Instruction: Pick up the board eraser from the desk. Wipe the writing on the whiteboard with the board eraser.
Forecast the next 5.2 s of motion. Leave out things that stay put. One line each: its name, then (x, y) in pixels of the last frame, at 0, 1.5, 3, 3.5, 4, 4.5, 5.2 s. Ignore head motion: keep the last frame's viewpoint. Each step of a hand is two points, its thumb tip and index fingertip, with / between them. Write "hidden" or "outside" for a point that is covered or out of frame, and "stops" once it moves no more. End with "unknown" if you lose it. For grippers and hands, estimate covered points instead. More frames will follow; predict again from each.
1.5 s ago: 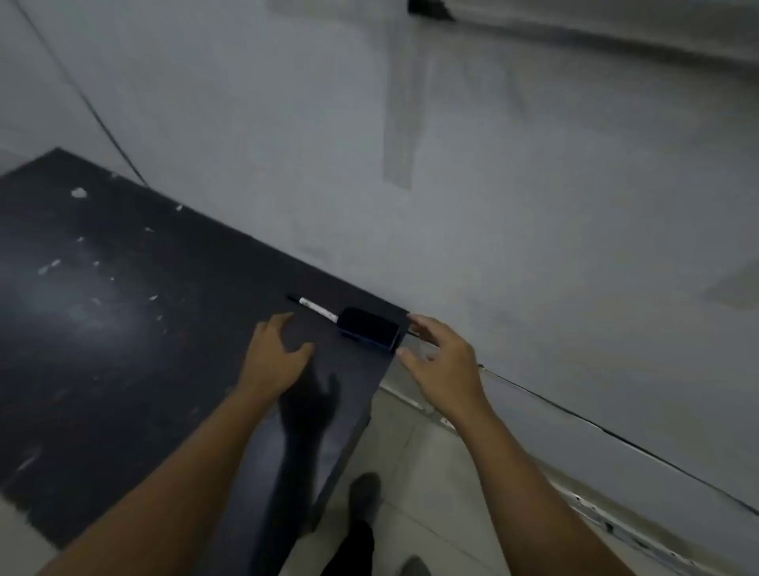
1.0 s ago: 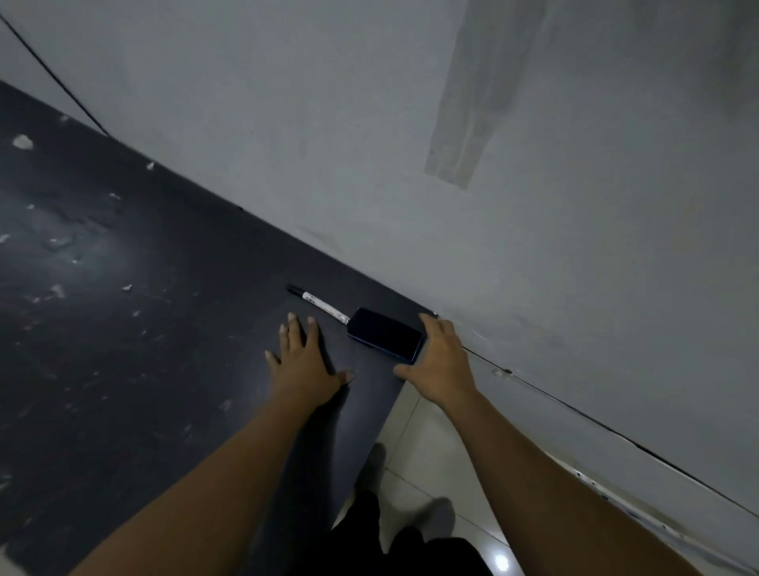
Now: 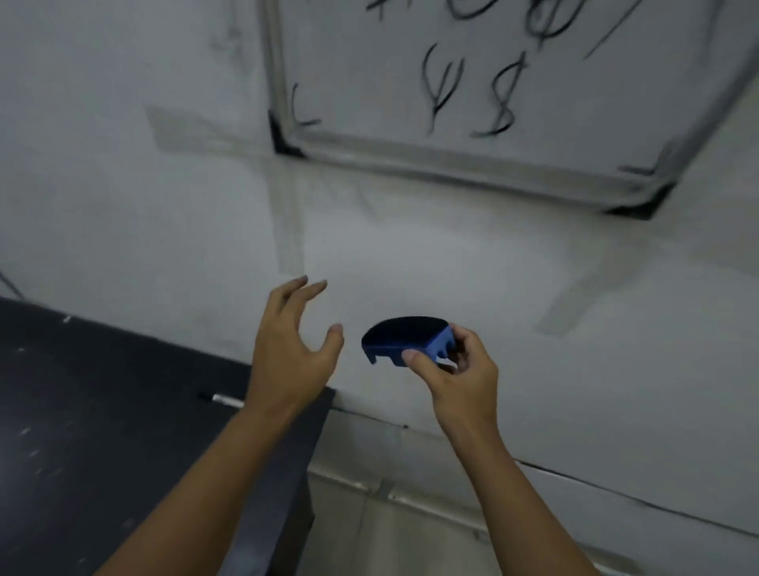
blue board eraser: (408, 340) (676, 180) (668, 182) (731, 114) (682, 140) (743, 71) (740, 56)
left hand: (335, 325)/(325, 282) outside (620, 28)/outside (609, 62)/outside (600, 64)/outside (604, 65)/outside (607, 64)/outside
right hand: (407, 355)/(433, 329) (639, 191)/(714, 134) (633, 192)/(705, 128) (685, 127)/outside (637, 154)/(737, 75) (700, 82)/outside (690, 72)/outside

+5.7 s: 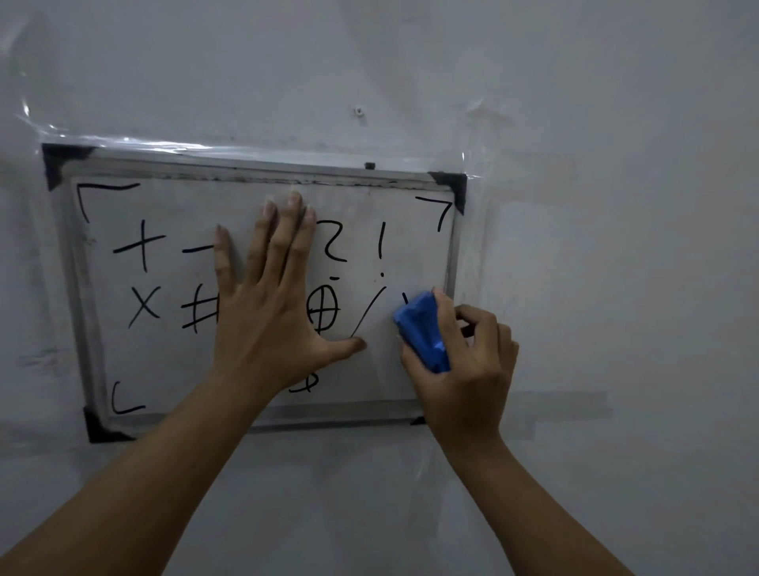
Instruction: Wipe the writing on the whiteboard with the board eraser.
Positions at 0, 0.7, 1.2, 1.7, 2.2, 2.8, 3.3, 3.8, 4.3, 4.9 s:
blue board eraser: (429, 333) (433, 312) (417, 329) (433, 302) (436, 270) (440, 260) (451, 232) (430, 255) (434, 224) (410, 250)
right hand: (412, 337)/(448, 293) (415, 317)/(450, 274) (405, 338)/(431, 285) (420, 306)/(456, 255) (424, 279)/(462, 230) (426, 265)/(468, 219) (434, 238)/(482, 194) (415, 261)/(456, 212) (419, 236)/(461, 185) (395, 259)/(427, 201)

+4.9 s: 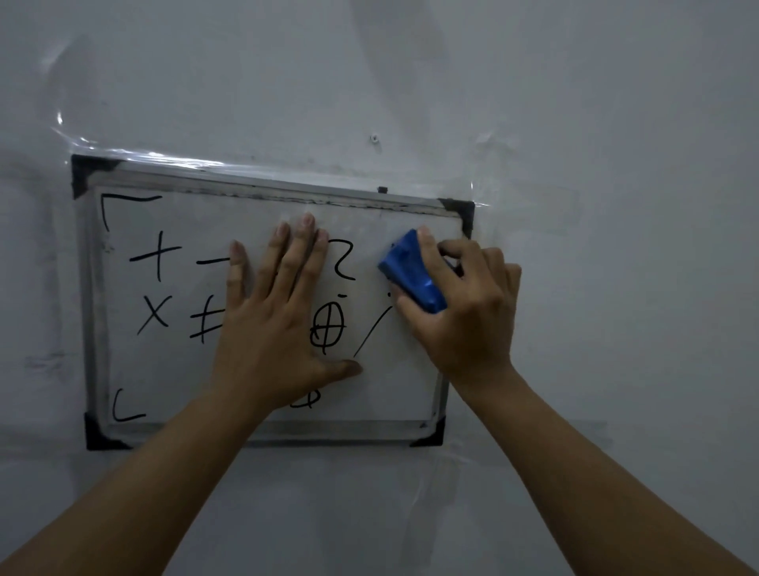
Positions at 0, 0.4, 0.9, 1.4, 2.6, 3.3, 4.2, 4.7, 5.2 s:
blue board eraser: (417, 272) (415, 277) (413, 258) (401, 293) (411, 305) (400, 306) (377, 354) (382, 340) (364, 352)
left hand: (364, 364)/(317, 235) (363, 366)/(316, 234) (362, 366)/(315, 235) (365, 365)/(314, 235) (364, 363)/(314, 236) (356, 374)/(314, 237) (354, 368)/(311, 237) (350, 371)/(312, 237) (351, 378)/(361, 265)
right hand: (402, 280)/(436, 226) (401, 288)/(434, 232) (401, 273)/(433, 218) (393, 303)/(417, 248) (401, 313)/(424, 261) (390, 314)/(412, 260) (368, 362)/(379, 312) (374, 351)/(381, 300) (331, 373)/(377, 285)

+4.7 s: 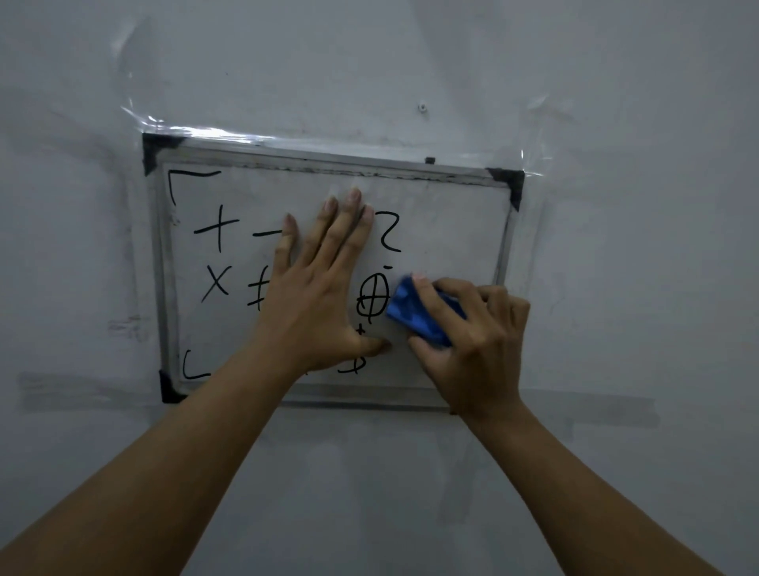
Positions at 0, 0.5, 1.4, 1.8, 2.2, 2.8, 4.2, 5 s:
blue board eraser: (427, 311) (413, 321) (370, 201) (323, 207) (207, 198) (167, 210) (153, 231) (162, 234)
left hand: (396, 340)/(360, 210) (400, 345)/(411, 236) (361, 229)/(360, 175) (334, 238)/(309, 196) (235, 212)/(183, 178) (193, 231)/(151, 179) (183, 250)/(146, 202) (184, 257)/(160, 210)
right hand: (418, 322)/(427, 272) (381, 340)/(425, 256) (452, 253)/(451, 213) (450, 256)/(448, 214) (296, 233)/(289, 177) (275, 206)/(275, 163) (271, 212)/(276, 170) (272, 217)/(275, 169)

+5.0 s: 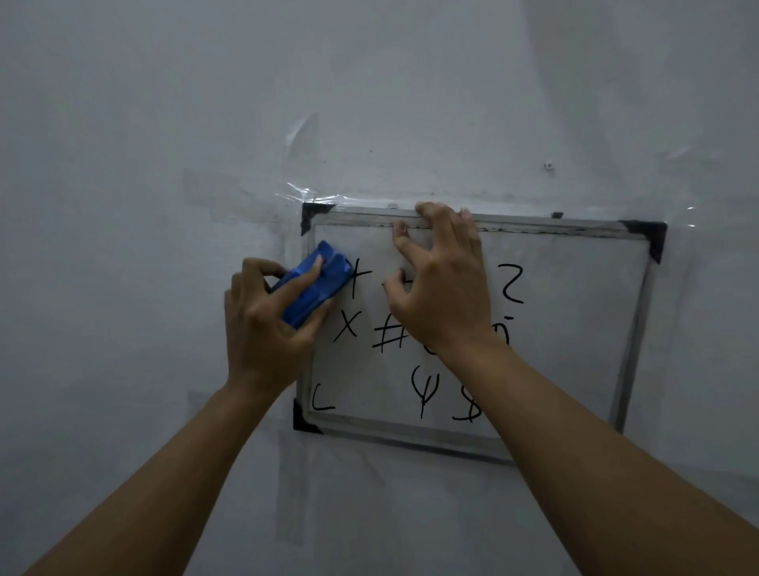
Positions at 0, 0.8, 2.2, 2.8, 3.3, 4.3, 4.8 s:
blue board eraser: (311, 284) (323, 261) (327, 296) (326, 328) (325, 354) (306, 406) (315, 424)
left hand: (326, 304)/(310, 264) (339, 284)/(321, 238) (338, 320)/(327, 277) (340, 348)/(329, 305) (332, 379)/(326, 328) (324, 432)/(309, 385) (322, 448)/(316, 400)
right hand: (402, 270)/(405, 227) (386, 298)/(405, 219) (385, 303)/(405, 223) (389, 325)/(412, 239) (375, 325)/(410, 241) (386, 407)/(389, 346) (407, 451)/(400, 395)

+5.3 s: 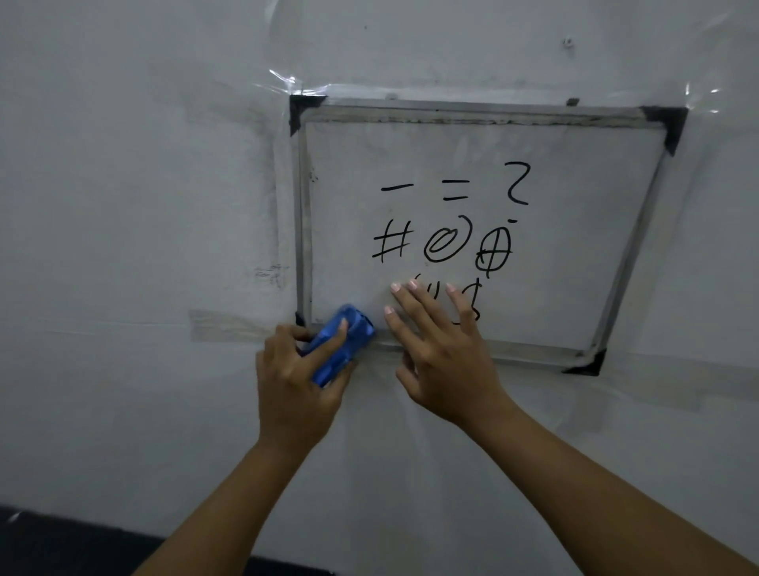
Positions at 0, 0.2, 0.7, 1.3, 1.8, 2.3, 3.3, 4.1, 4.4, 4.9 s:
blue board eraser: (336, 344) (314, 315) (351, 296) (376, 278) (371, 250) (383, 245) (394, 193) (421, 168) (444, 165) (500, 175)
left hand: (348, 365)/(336, 321) (338, 332)/(316, 293) (365, 316)/(353, 275) (390, 297)/(379, 256) (385, 268)/(370, 228) (396, 264)/(388, 217) (407, 214)/(393, 166) (434, 195)/(425, 148) (455, 193)/(446, 149) (508, 194)/(513, 147)
right hand: (406, 357)/(399, 305) (413, 344)/(405, 297) (510, 277)/(530, 231) (511, 275)/(535, 232) (527, 276)/(536, 233) stops

